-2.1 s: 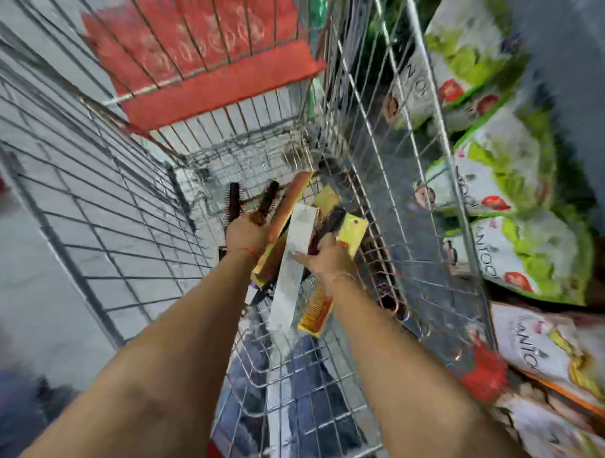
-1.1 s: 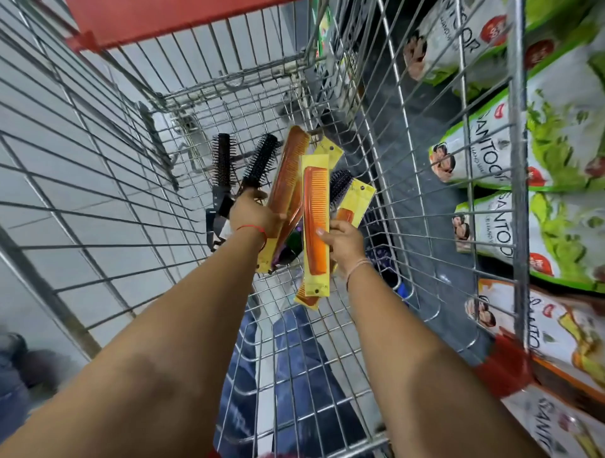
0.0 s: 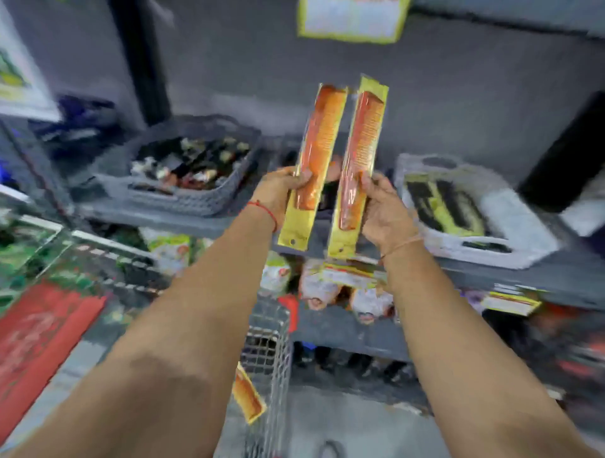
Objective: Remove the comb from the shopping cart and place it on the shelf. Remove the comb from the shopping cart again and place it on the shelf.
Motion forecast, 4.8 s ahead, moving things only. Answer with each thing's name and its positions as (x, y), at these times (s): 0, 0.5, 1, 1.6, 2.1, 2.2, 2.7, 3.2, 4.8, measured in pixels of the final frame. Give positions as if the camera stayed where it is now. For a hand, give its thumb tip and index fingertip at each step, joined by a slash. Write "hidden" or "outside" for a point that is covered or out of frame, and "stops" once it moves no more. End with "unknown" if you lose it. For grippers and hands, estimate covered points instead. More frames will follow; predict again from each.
orange comb in yellow packet: (315, 164) (452, 176) (418, 205) (415, 199) stops
orange comb in yellow packet: (359, 166) (542, 184) (488, 205) (493, 218) stops
orange comb in yellow packet: (168, 350) (168, 350) (168, 350) (168, 350) (168, 350) (168, 350) (181, 382) (168, 390) (433, 208)
orange comb in yellow packet: (247, 391) (247, 391) (247, 391) (247, 391) (247, 391) (247, 391) (235, 381) (232, 374) (470, 213)
left hand: (308, 180)/(313, 179) (455, 170)/(444, 157) (421, 206)/(412, 209) (228, 178)/(239, 190) (47, 369)/(58, 381) (67, 381)/(72, 398) (181, 387)/(169, 407) (181, 402)/(177, 400) (425, 211)/(404, 195)
right hand: (358, 178)/(357, 173) (525, 183)/(541, 182) (482, 221)/(478, 210) (309, 156)/(300, 175) (110, 292)/(122, 291) (117, 311)/(130, 310) (218, 371)/(231, 361) (224, 380)/(222, 370) (474, 208)/(466, 205)

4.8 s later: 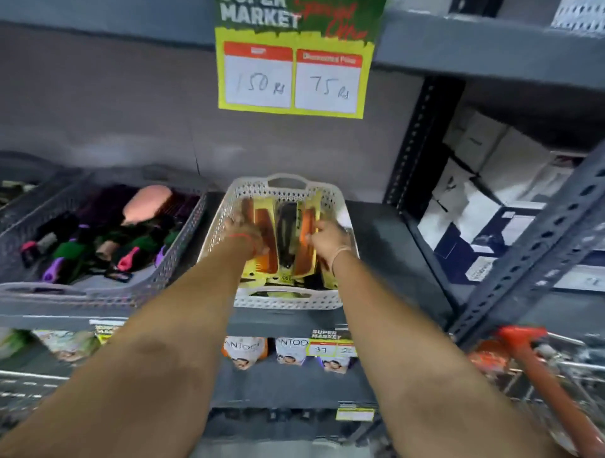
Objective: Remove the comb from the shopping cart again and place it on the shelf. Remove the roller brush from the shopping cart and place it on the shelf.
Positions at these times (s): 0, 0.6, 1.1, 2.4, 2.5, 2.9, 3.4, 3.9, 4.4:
orange comb in yellow packet: (305, 240) (287, 237) stops
black and purple roller brush: outside outside outside outside outside outside outside (36, 220) outside
black and purple roller brush: outside outside outside (32, 455) (17, 450) outside outside (133, 221) (0, 264)
left hand: (262, 241)/(244, 222) outside outside outside outside outside outside (81, 238)/(81, 226) outside
right hand: (307, 234)/(306, 229) outside outside outside outside/(29, 454) outside (7, 219)/(49, 200) (139, 238)/(160, 225) outside

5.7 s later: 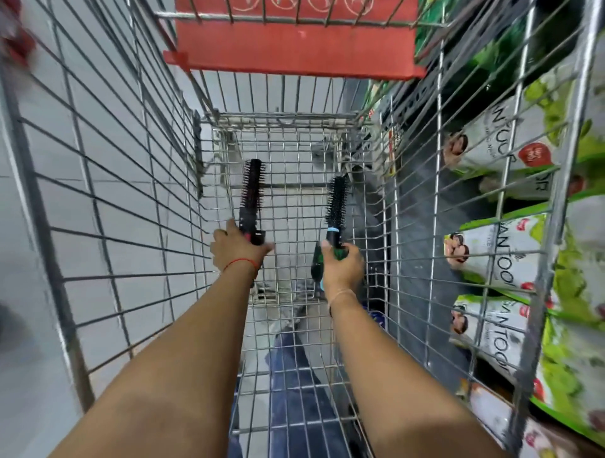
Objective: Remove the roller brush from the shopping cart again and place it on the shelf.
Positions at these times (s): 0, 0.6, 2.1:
black and pink roller brush: (249, 217) (276, 214) hidden
left hand: (268, 243)/(231, 226) (279, 240)/(252, 226) unknown

